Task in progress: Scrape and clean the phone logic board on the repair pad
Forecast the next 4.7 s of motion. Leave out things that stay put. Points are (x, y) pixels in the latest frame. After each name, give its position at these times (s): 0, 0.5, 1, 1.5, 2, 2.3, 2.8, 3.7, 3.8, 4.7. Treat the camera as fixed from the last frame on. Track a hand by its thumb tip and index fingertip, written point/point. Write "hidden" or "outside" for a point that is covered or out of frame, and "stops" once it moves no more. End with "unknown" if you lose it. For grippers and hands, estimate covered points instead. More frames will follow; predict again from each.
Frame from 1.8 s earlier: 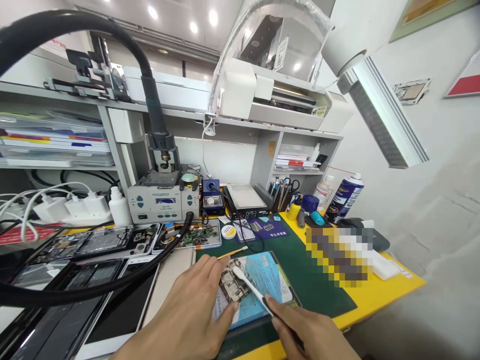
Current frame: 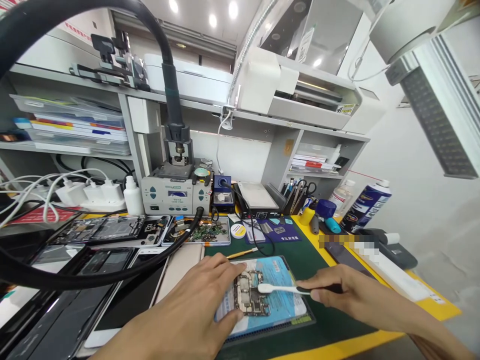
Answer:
white toothbrush with black grip: (299, 290) (299, 287) (300, 288) (298, 289) (300, 294) (289, 298) (286, 299) (294, 306) (290, 307) (295, 310)
right hand: (305, 292)/(292, 287) (306, 288)/(292, 284) (306, 288)/(293, 284) (307, 292)/(294, 283) (310, 297)/(297, 288) (302, 300)/(289, 291) (302, 304)/(289, 294) (308, 310)/(294, 300) (308, 311)/(292, 302) (311, 314)/(294, 304)

